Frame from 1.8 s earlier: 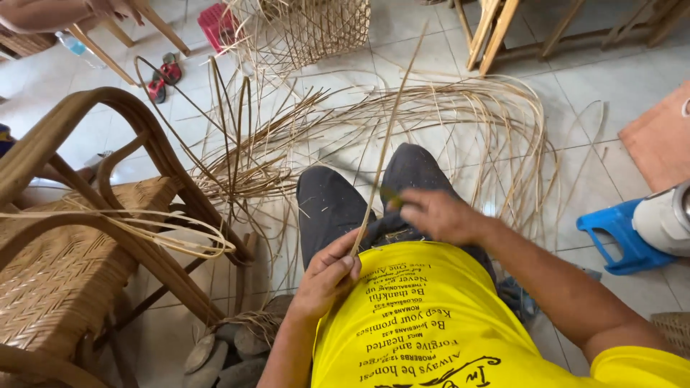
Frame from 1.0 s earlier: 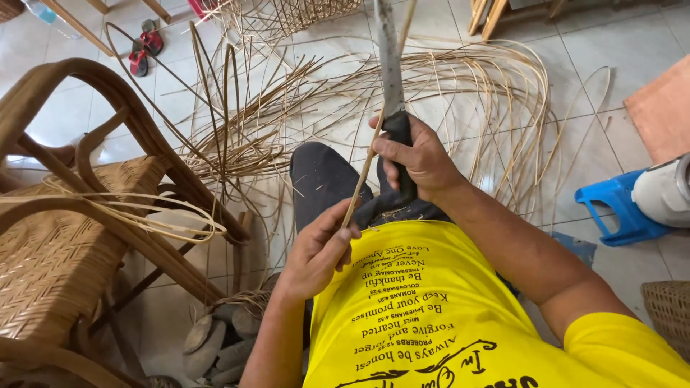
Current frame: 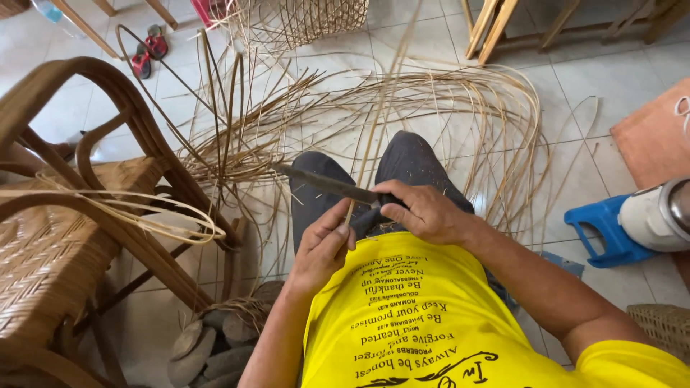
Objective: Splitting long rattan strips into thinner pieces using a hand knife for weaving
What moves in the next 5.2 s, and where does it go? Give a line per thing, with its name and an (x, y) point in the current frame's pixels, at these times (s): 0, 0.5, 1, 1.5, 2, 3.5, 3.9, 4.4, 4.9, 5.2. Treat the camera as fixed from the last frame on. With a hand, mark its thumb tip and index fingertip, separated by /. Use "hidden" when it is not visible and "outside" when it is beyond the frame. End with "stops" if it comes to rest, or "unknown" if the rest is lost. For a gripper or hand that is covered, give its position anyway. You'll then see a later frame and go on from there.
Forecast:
black-handled knife: (350, 192) (344, 207) (335, 211) (428, 134) (362, 190) (361, 219) (372, 201) (407, 159) (388, 194) (397, 139)
long rattan strip: (375, 124) (386, 122) (386, 124) (382, 137) (394, 138) (386, 138) (384, 128) (400, 141) (394, 132) (389, 139)
left hand: (343, 231)/(354, 196) (344, 233)/(363, 217) (343, 222)/(348, 233) (326, 229)/(337, 229) (344, 238)/(359, 233) (340, 235)/(352, 226) (338, 239)/(351, 225) (354, 242)/(358, 221) (351, 240)/(359, 223) (345, 239)/(357, 226)
right hand: (386, 205)/(371, 188) (380, 223)/(355, 191) (368, 229)/(352, 199) (426, 162)/(418, 141) (366, 205)/(361, 188) (384, 216)/(368, 208) (398, 208)/(384, 204) (432, 179)/(415, 178) (410, 206)/(395, 205) (406, 175)/(402, 184)

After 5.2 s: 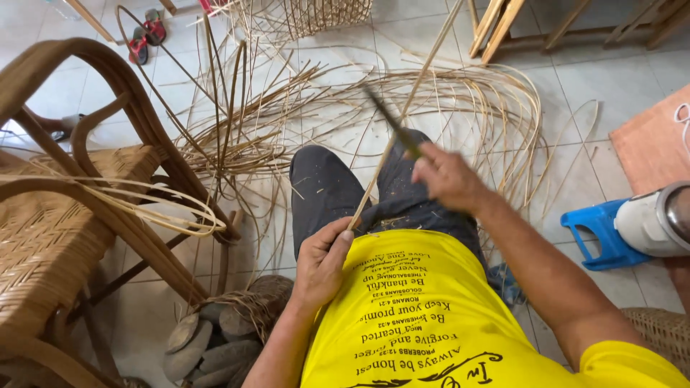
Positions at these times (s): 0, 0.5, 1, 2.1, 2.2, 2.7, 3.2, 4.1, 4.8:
black-handled knife: (402, 135) (360, 214) (397, 148) outside outside outside outside (429, 98) (368, 206)
long rattan strip: (395, 135) (383, 129) (391, 145) (453, 25) outside outside (487, 36) (388, 152) (420, 122)
left hand: (347, 235)/(359, 221) (338, 233)/(351, 221) (350, 234)/(363, 222) (347, 82)/(361, 67) (367, 35)/(382, 15) (295, 123)/(295, 130) outside (351, 198)/(350, 167) (356, 212)/(370, 190)
right hand: (410, 171)/(405, 181) (383, 214)/(377, 217) (405, 178)/(407, 195) outside outside outside outside (408, 124)/(405, 114) (396, 211)/(377, 194)

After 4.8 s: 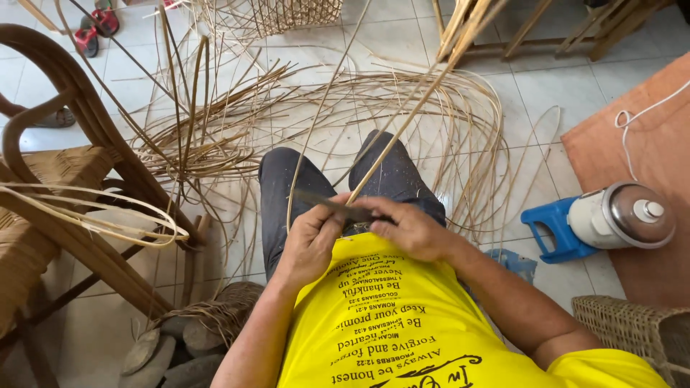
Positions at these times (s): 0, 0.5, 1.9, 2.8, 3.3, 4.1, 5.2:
black-handled knife: (350, 211) (405, 158) (432, 130) (414, 181) (370, 222) (390, 223) (456, 91)
long rattan strip: (403, 127) (405, 134) (406, 147) (402, 117) (393, 159) (408, 136) (412, 121)
left hand: (339, 218)/(353, 196) (338, 235)/(352, 214) (338, 248)/(351, 228) (331, 222)/(352, 212) (350, 227)/(358, 214) (347, 229)/(358, 223) (333, 198)/(344, 189)
right hand: (379, 217)/(360, 199) (401, 180)/(378, 150) (434, 147)/(413, 121) (405, 168)/(389, 133) (381, 214)/(359, 186) (388, 215)/(363, 179) (463, 114)/(433, 79)

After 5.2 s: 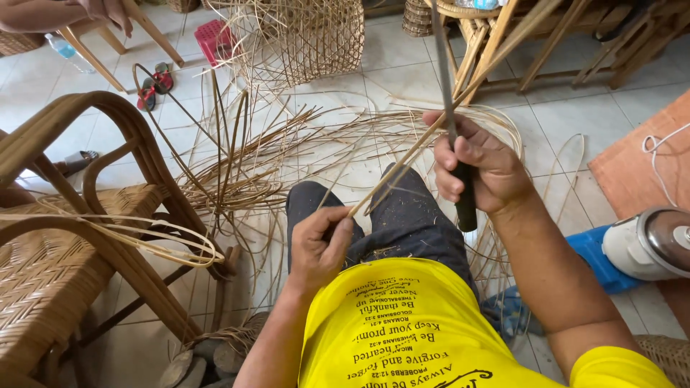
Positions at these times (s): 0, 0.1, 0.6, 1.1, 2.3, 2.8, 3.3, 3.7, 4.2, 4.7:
black-handled knife: (451, 121) (457, 115) (418, 187) (381, 217) (373, 209) (364, 221) (357, 225) (403, 186) (370, 220) (354, 226)
long rattan strip: (415, 149) (416, 145) (436, 133) (417, 148) (411, 147) (411, 154) (413, 162) (389, 160) (409, 156) (411, 162)
left hand: (348, 220)/(359, 211) (350, 207)/(358, 197) (370, 202)/(388, 190) (368, 228)/(381, 207) (365, 234)/(377, 225) (368, 231)/(378, 234) (366, 234)/(364, 244) (342, 239)/(353, 230) (359, 239)/(368, 225) (367, 236)/(369, 243)
right hand: (459, 139)/(430, 112) (466, 135)/(436, 107) (416, 188)/(394, 163) (394, 228)/(379, 192) (388, 227)/(378, 193) (376, 239)/(363, 201) (370, 241)/(362, 202) (401, 202)/(393, 185) (384, 238)/(373, 224) (369, 241)/(366, 232)

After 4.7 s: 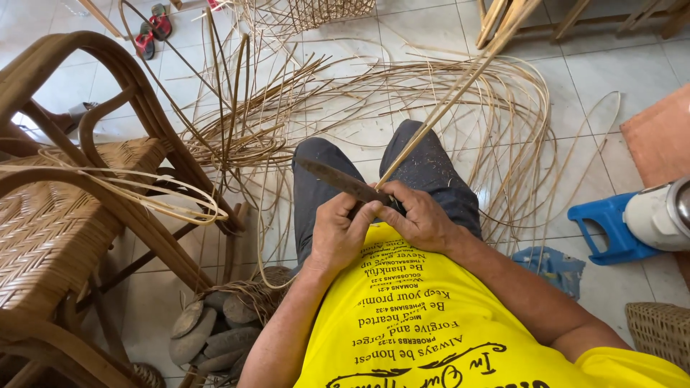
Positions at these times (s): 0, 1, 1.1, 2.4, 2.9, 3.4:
black-handled knife: (364, 192) (394, 204) (383, 199) (501, 97) (639, 54) (448, 183)
long rattan strip: (431, 123) (433, 121) (437, 124) (441, 142) (414, 127) (424, 112)
left hand: (378, 203)/(379, 210) (366, 208)/(375, 192) (368, 209)/(375, 194) (370, 229)/(374, 220) (342, 235)/(347, 227) (359, 206)/(366, 199)
right hand: (380, 208)/(377, 199) (398, 189)/(377, 172) (394, 195)/(372, 176) (477, 120)/(472, 119) (619, 48)/(621, 50) (447, 171)/(431, 150)

